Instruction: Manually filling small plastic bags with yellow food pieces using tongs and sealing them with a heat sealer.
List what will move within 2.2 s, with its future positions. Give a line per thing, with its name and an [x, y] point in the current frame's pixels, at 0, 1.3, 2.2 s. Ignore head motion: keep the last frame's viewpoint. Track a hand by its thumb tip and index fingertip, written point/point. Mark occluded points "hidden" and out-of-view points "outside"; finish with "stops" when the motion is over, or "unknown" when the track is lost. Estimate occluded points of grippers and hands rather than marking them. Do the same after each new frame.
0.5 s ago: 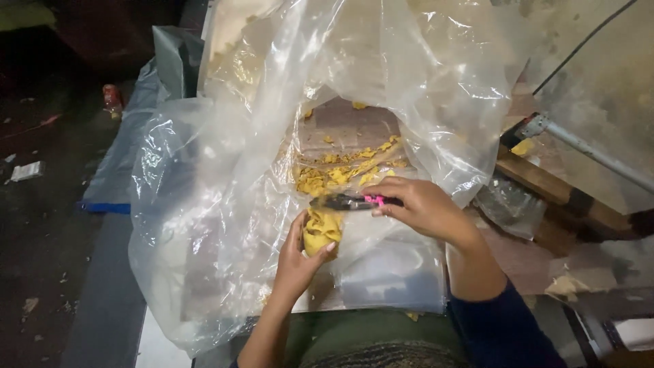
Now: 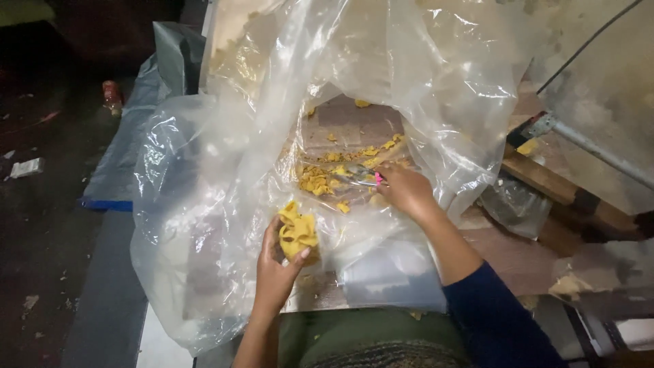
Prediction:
metal tongs with pink grip: [368, 177] [356, 166] [412, 193]
small plastic bag of yellow food pieces: [297, 234] [310, 236] [380, 231]
left hand: [309, 249]/[278, 214] [322, 254]/[295, 218] [392, 248]/[364, 205]
right hand: [378, 185]/[375, 170] [371, 178]/[364, 165] [417, 208]/[429, 185]

